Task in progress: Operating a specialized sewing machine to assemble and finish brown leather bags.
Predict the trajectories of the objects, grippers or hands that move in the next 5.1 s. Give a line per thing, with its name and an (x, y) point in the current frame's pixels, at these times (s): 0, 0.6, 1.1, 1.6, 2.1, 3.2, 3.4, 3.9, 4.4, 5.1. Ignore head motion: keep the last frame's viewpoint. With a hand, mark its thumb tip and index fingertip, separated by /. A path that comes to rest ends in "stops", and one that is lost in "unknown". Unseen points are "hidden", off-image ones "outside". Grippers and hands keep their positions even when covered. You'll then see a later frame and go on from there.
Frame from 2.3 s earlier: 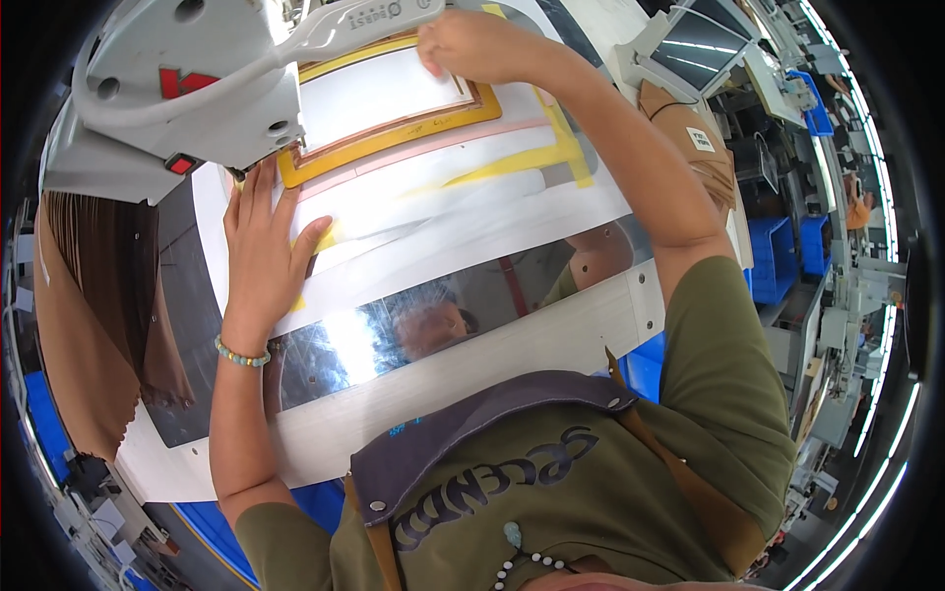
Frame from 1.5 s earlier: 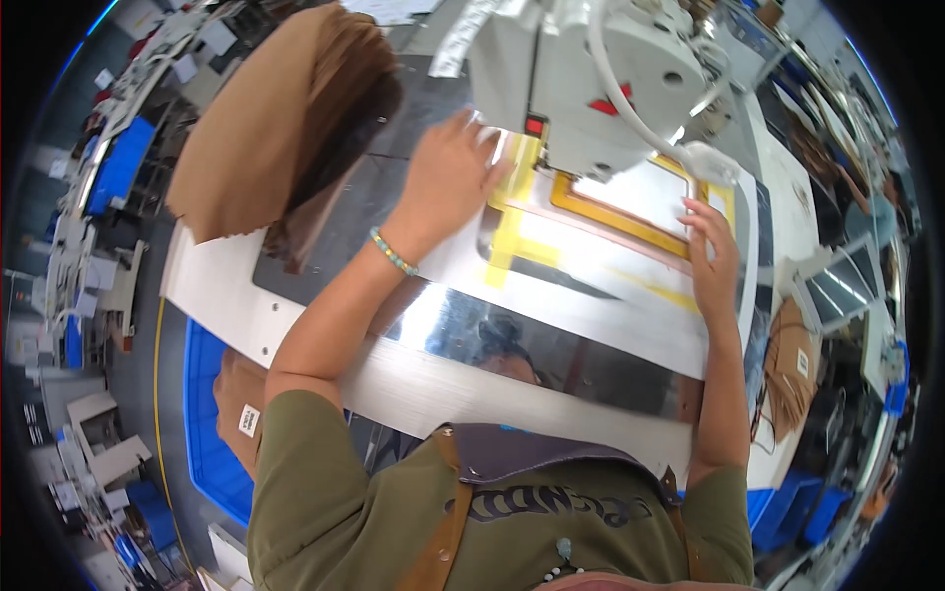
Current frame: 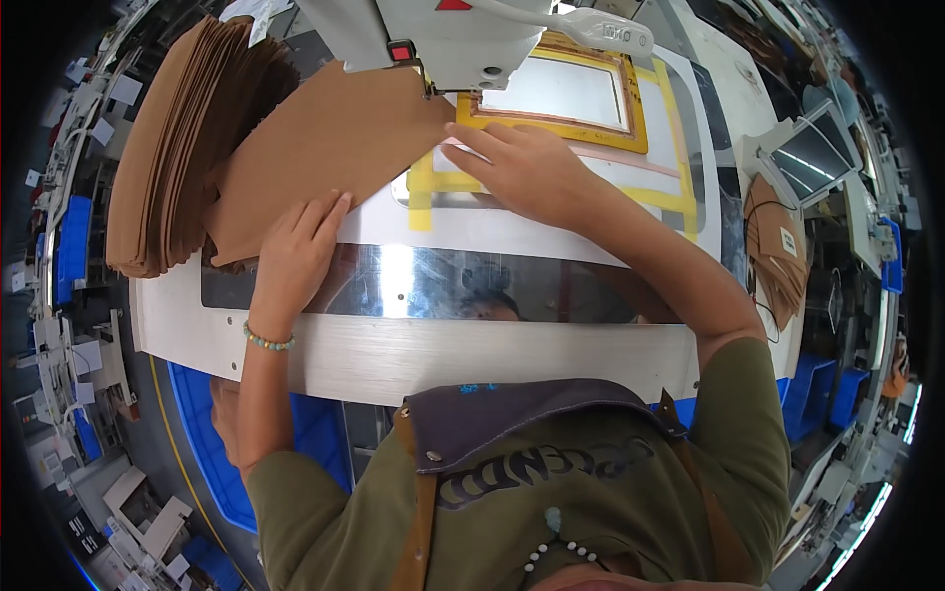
large brown fabric panel: (325, 155) (330, 149) (528, 86) (549, 93) (572, 103) stops
brown pocket piece with white label: (778, 244) (778, 244) (778, 244) (778, 244) (778, 244) (778, 244) (778, 244) (778, 244) (778, 244) (768, 227)
left hand: (331, 232)/(340, 202) (251, 259)/(256, 237) (374, 127)/(400, 103) (378, 166)/(399, 141) (403, 160)/(419, 119) (402, 159)/(420, 128) (399, 159)/(416, 130) (393, 160)/(410, 130) (392, 159)/(409, 127) (385, 154)/(406, 124)
right hand: (483, 180)/(461, 156) (450, 165)/(454, 164) (640, 173)/(635, 164) (676, 179)/(672, 163) (652, 190)/(658, 152) (654, 191)/(660, 161) (657, 194)/(661, 162) (660, 191)/(664, 167) (672, 171)/(670, 171) (791, 254)/(791, 244)

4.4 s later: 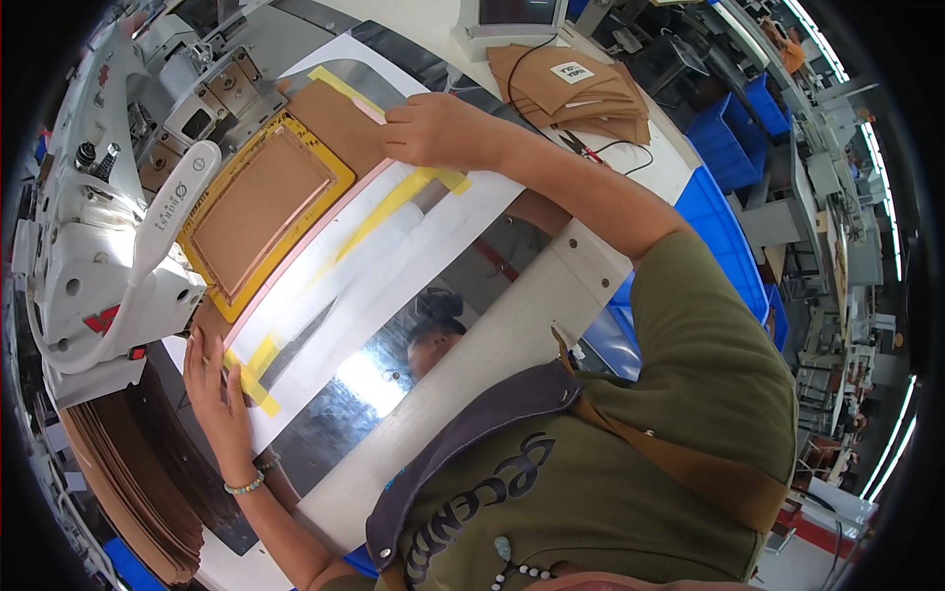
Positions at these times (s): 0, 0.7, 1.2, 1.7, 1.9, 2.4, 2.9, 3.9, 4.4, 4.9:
brown pocket piece with white label: (558, 78) (548, 76) (570, 75) (291, 145) (250, 219) (253, 218) (260, 215) (263, 210) (265, 218) (281, 246)
left hand: (229, 367)/(215, 336) (223, 368)/(212, 336) (231, 379)/(215, 343) (196, 342)/(188, 328) (197, 316)/(189, 300) (215, 288)/(215, 252) (204, 277)/(208, 244) (200, 304)/(191, 281) (187, 299)/(184, 285) (183, 330)/(179, 316)
right hand: (405, 144)/(403, 147) (589, 75)/(583, 66) (599, 63)/(605, 59) (281, 129)/(286, 122) (248, 202)/(239, 206) (251, 216)/(246, 220) (256, 252)/(235, 277) (250, 262)/(231, 283) (239, 241)/(219, 252) (259, 263)/(237, 281)

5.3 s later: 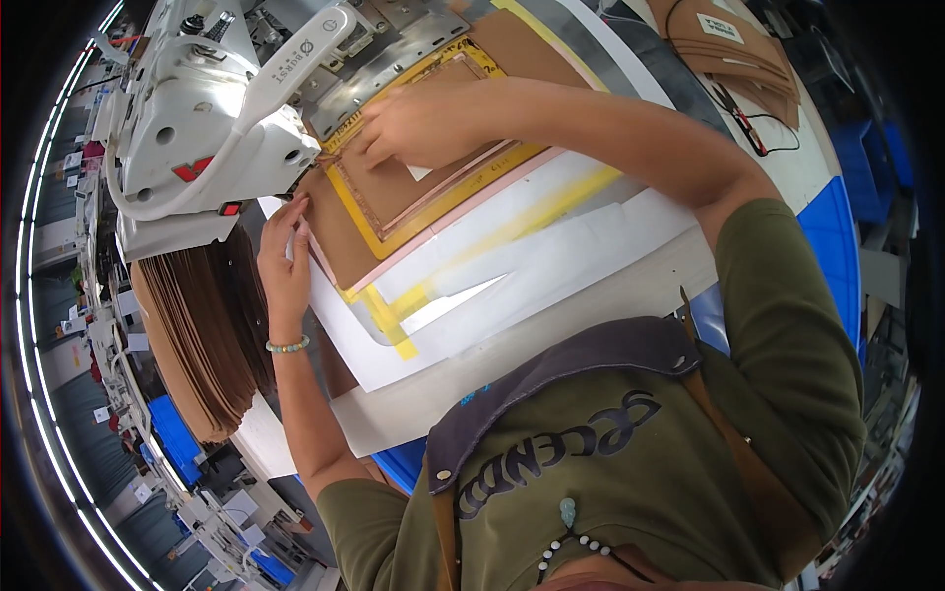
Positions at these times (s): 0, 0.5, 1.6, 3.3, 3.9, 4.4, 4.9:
brown pocket piece with white label: (413, 148) (425, 141) (415, 152) (327, 224) (327, 226) (317, 223) (306, 202)
left hand: (302, 224)/(305, 202) (389, 199)/(378, 162) (403, 194)/(389, 152) (368, 203)/(358, 169) (370, 244)/(372, 202) (374, 265)/(368, 207) (367, 240)/(357, 177)
right hand: (407, 156)/(376, 164) (484, 103)/(462, 84) (486, 107)/(455, 86) (434, 162)/(401, 138) (427, 241)/(400, 226) (415, 238)/(396, 222) (403, 222)/(378, 196)

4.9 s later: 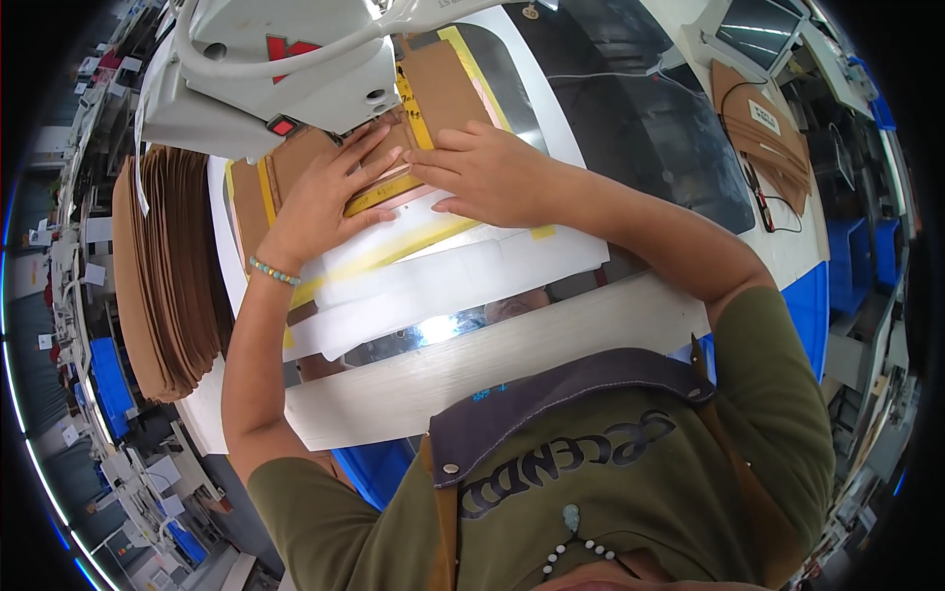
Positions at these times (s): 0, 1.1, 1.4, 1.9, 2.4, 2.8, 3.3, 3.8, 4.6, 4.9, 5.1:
large brown fabric panel: (354, 151) (354, 151) (354, 151) (354, 151) (468, 74) (342, 148) (256, 296) (271, 330) (316, 498) stops
brown pocket piece with white label: (340, 160) (328, 135) (328, 135) (328, 135) (328, 135) (332, 138) (261, 279) (264, 319) (318, 501) stops
translucent white strip: (428, 293) (428, 293) (428, 293) (428, 293) (428, 293) (428, 293) (428, 293) (428, 293) (460, 269) (450, 308) (476, 276)
left hand: (392, 218)/(401, 150) (276, 160)/(270, 147) (242, 168)/(232, 169) (292, 127)/(281, 116) (343, 119)/(335, 104) (249, 174)/(246, 186) (248, 373)/(234, 376) (241, 403)/(239, 400) (239, 492)/(226, 493) (482, 238)/(450, 179) (540, 189)/(539, 182)
right hand: (437, 209)/(418, 175) (446, 180)/(432, 152) (482, 137)/(467, 113) (556, 45)/(543, 18) (550, 145)/(535, 120) (537, 223)/(516, 196) (547, 209)/(520, 178) (550, 187)/(548, 172) (556, 161)/(543, 156) (566, 187)/(548, 192) (595, 159)/(572, 149)

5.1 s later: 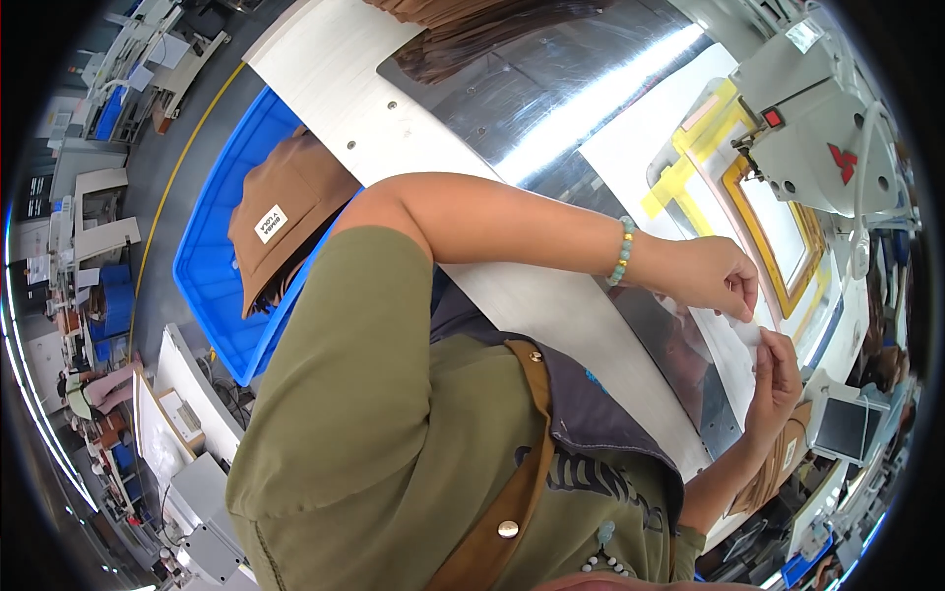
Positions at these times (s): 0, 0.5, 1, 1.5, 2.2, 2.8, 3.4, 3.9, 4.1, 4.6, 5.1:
translucent white strip: (746, 325) (738, 297) (740, 202) (733, 211) (745, 221) (744, 216) hidden hidden hidden hidden hidden
left hand: (744, 323)/(737, 317) (711, 262)/(712, 257) (671, 206)/(694, 172) (682, 206)/(698, 166) (681, 194)/(702, 162) (685, 198)/(696, 162) (700, 208)/(710, 170) outside outside outside outside
right hand: (758, 350)/(760, 331) (765, 321)/(759, 325) (754, 224)/(752, 222) (741, 209)/(742, 206) (773, 281)/(778, 276) (791, 268)/(779, 268) (758, 221)/(761, 198) (774, 290)/(783, 270) (768, 291)/(780, 272) (751, 270)/(754, 256) (751, 256)/(748, 250)

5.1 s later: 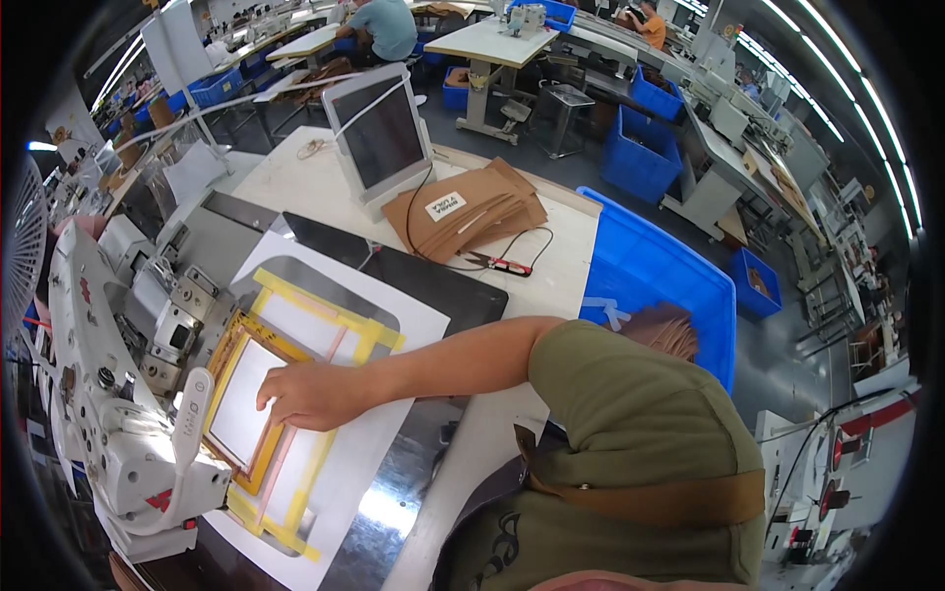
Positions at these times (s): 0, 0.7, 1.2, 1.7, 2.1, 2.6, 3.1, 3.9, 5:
large brown fabric panel: outside (227, 590) (227, 568) (233, 543) (234, 453) (228, 540) (229, 538) (228, 543) (251, 421)
left hand: outside outside/(277, 589) outside outside (237, 541)/(225, 522) outside outside outside (261, 532)/(252, 511)
right hand: (288, 425)/(286, 426) (285, 535)/(270, 542) (286, 517)/(285, 519) (288, 476)/(287, 475) (333, 367)/(326, 371) (248, 398)/(247, 406) (243, 438)/(237, 432) (279, 491)/(281, 486) (358, 317)/(340, 320)

